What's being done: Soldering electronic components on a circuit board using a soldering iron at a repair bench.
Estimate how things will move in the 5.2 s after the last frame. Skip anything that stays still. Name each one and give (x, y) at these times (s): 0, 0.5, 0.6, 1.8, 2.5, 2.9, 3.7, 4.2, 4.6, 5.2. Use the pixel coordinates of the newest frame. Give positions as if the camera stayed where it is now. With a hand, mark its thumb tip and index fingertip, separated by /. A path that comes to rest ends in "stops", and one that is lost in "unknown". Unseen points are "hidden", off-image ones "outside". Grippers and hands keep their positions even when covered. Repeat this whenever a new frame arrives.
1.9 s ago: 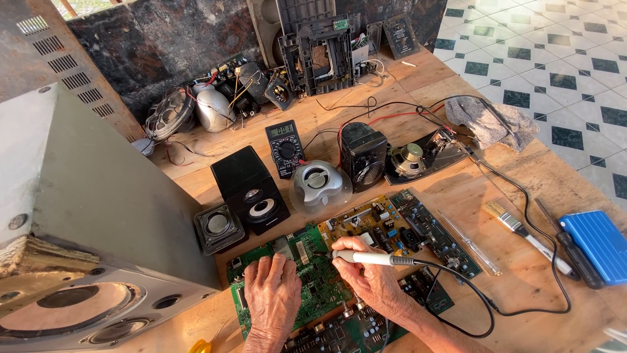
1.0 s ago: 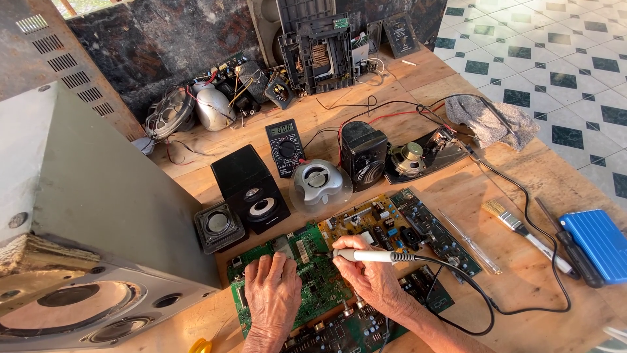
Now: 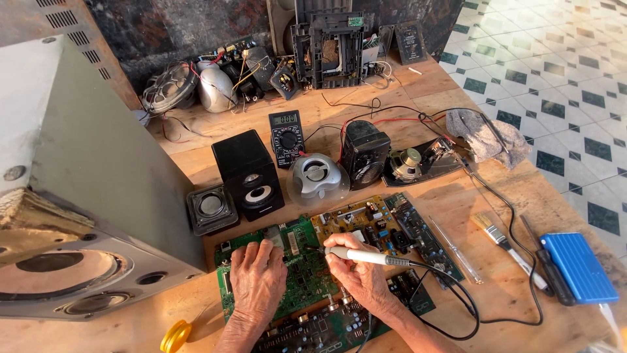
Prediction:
white corded soldering iron: (366, 257) (366, 252) (368, 254) (378, 230) (361, 226) stops
left hand: (272, 259)/(273, 260) (269, 258)/(270, 257) (268, 258)/(268, 257) (265, 249)/(268, 252) (271, 243)/(275, 242) stops
right hand: (329, 257)/(326, 246) (330, 255)/(326, 245) (331, 255)/(328, 245) (339, 232)/(339, 221) (323, 226)/(328, 221) stops

